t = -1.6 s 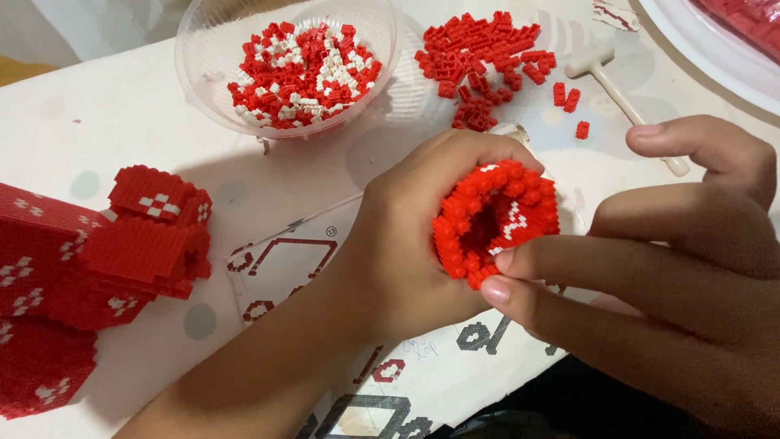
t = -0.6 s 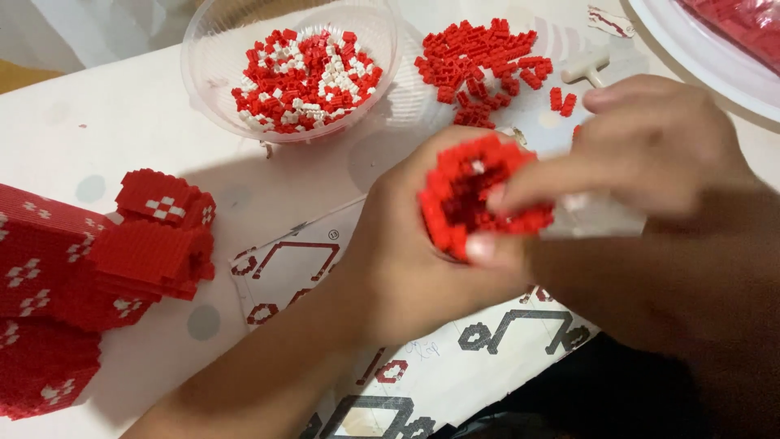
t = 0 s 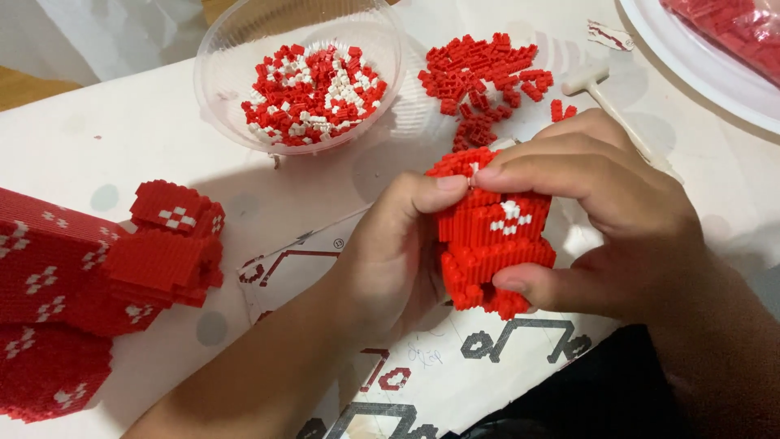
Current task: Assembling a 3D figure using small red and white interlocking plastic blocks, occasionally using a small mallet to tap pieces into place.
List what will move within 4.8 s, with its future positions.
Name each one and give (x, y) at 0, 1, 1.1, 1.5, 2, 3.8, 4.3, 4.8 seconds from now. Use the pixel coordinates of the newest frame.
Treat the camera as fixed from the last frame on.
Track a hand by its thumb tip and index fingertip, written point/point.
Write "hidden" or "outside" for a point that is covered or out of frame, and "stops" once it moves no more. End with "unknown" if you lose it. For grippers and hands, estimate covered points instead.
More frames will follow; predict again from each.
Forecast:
hollow red and white block assembly: (492, 234) (461, 170) (446, 169) (422, 167) (416, 168) (423, 167) (426, 162) (439, 173)
small white mallet: (609, 110) (609, 110) (609, 110) (596, 116) (539, 194) (526, 207) (541, 203) (563, 197)
left hand: (456, 184)/(510, 186) (442, 137)/(494, 149) (413, 124)/(476, 152) (376, 118)/(439, 131) (389, 131)/(431, 140) (393, 128)/(440, 134) (397, 121)/(422, 142) (412, 119)/(443, 147)
right hand: (493, 288)/(495, 179) (572, 194)/(598, 78) (609, 162)/(650, 83) (618, 147)/(633, 144) (618, 229)/(570, 211) (588, 244)/(574, 241) (602, 255)/(601, 261) (755, 309)/(728, 327)

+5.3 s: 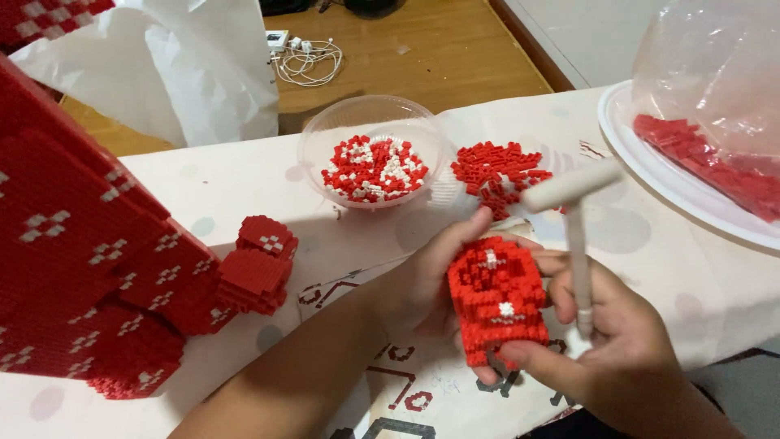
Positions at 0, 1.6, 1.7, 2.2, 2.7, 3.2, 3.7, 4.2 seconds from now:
hollow red and white block assembly: (497, 301) (516, 247) (530, 225) (502, 207) (484, 194) (518, 257) (532, 276) (539, 257)
small white mallet: (576, 244) (721, 226) (718, 212) (705, 214) (691, 235) (681, 251) (711, 223) (703, 221)
left hand: (493, 206)/(560, 287) (520, 280)/(495, 183) (530, 258)/(490, 185) (524, 256)/(462, 147) (506, 241)/(445, 139) (537, 307)/(506, 177) (550, 330)/(529, 207) (557, 331)/(496, 156)
right hand: (512, 354)/(571, 325) (534, 317)/(617, 282) (528, 295)/(620, 276) (554, 322)/(602, 277) (664, 323)/(652, 331) (549, 297)/(609, 305) (577, 326)/(624, 294) (559, 296)/(612, 295)

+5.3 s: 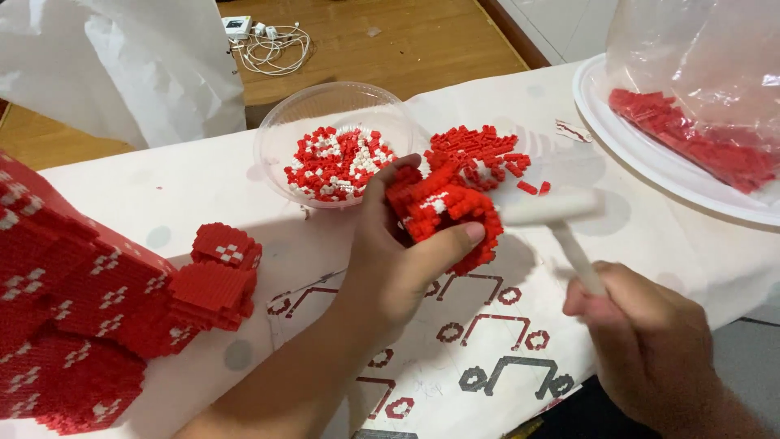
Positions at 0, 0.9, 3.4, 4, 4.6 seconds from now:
hollow red and white block assembly: (446, 213) (479, 223) (399, 222) (396, 214) (429, 242)
small white mallet: (568, 241) (594, 163) (530, 289) (480, 264) (567, 203)
left hand: (473, 228)/(422, 166) (436, 205)/(442, 183) (371, 189)/(399, 187) (368, 184)/(395, 182) (387, 190)/(452, 203)
right hand: (592, 294)/(570, 314) (483, 279)/(526, 234) (560, 336)/(552, 336) (538, 310)/(532, 308) (578, 219)/(597, 210)

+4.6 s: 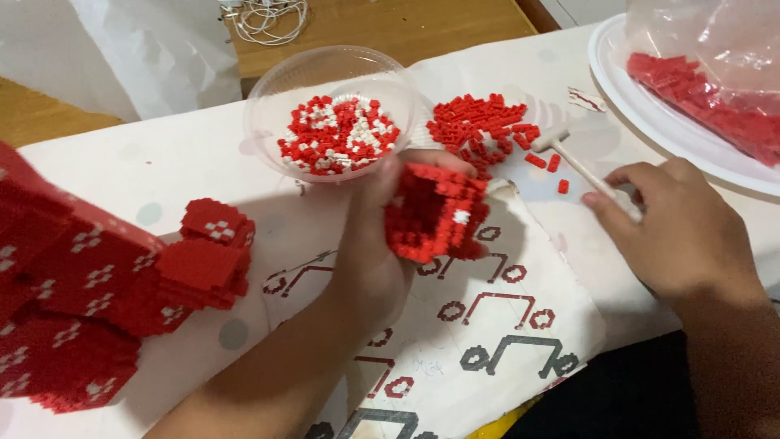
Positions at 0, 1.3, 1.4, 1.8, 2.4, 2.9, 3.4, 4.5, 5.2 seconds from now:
hollow red and white block assembly: (436, 215) (427, 209) (427, 208) (429, 208) (442, 215) (449, 222) (465, 232) (435, 209) (441, 212)
small red brick: (535, 160) (550, 220) (552, 223) (554, 228) (523, 275) (524, 268) (512, 243) (569, 238) (567, 238)
left hand: (390, 158)/(461, 172) (387, 157)/(449, 165) (383, 158)/(445, 164) (387, 157)/(448, 164) (406, 167)/(467, 178) (413, 174)/(471, 183) (444, 194)/(486, 191) (397, 160)/(456, 168) (406, 161)/(460, 170)
right hand: (592, 193)/(612, 183) (549, 231)/(548, 224) (560, 235)/(550, 212) (566, 239)/(538, 218) (533, 304)/(520, 262) (521, 289)/(523, 258) (497, 258)/(528, 219) (580, 256)/(573, 235) (574, 254)/(566, 234)

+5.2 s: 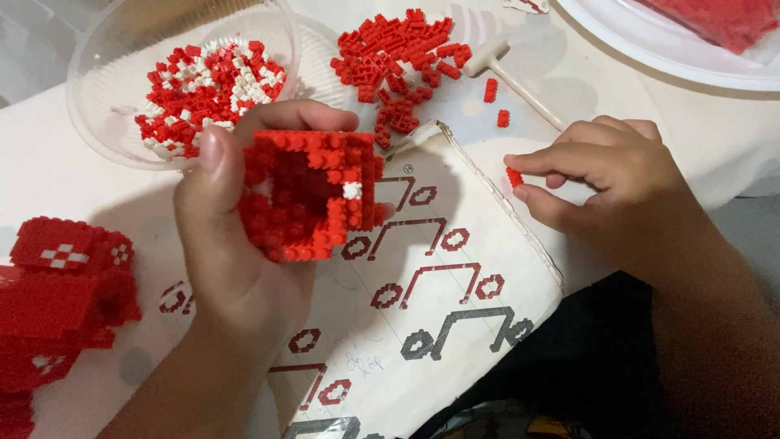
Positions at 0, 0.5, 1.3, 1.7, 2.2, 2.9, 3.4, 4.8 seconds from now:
hollow red and white block assembly: (311, 193) (185, 194) (164, 175) (133, 165) (137, 162) (114, 157) (107, 156) (134, 157)
left hand: (211, 134)/(339, 124) (7, 203)/(166, 98) outside/(140, 85) outside/(111, 63) outside/(138, 66) outside/(101, 61) outside/(93, 58) outside/(124, 65)
right hand: (524, 195)/(512, 172) (527, 120)/(518, 65) (413, 58)/(388, 60) (396, 74)/(364, 41) (402, 61)/(378, 46) (382, 85)/(338, 79) (391, 57)/(364, 42) (435, 30)/(427, 0)

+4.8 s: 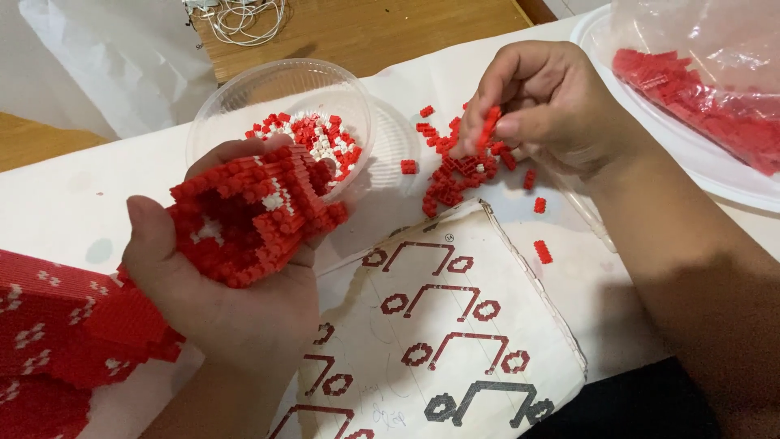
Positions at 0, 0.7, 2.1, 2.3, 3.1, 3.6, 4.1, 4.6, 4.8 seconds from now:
hollow red and white block assembly: (253, 213) (256, 216) (433, 226) stops
small red brick piece: (489, 127) (467, 138) (438, 187) (429, 212) (411, 202) (412, 204) (439, 212) (491, 135) hidden
left hand: (145, 198)/(262, 148) (150, 199)/(263, 148) (449, 257)/(420, 186) (423, 222)/(408, 191) (395, 211)/(397, 191) (405, 217)/(396, 202) (427, 242)/(429, 231) (381, 200)/(382, 180) (370, 196)/(372, 168)
right hand: (491, 135)/(487, 112) (478, 140)/(463, 122) (448, 198)/(440, 174) (443, 222)/(434, 198) (417, 209)/(418, 193) (422, 201)/(417, 188) (442, 192)/(438, 194) (496, 145)/(485, 143) (501, 176)/(504, 185)

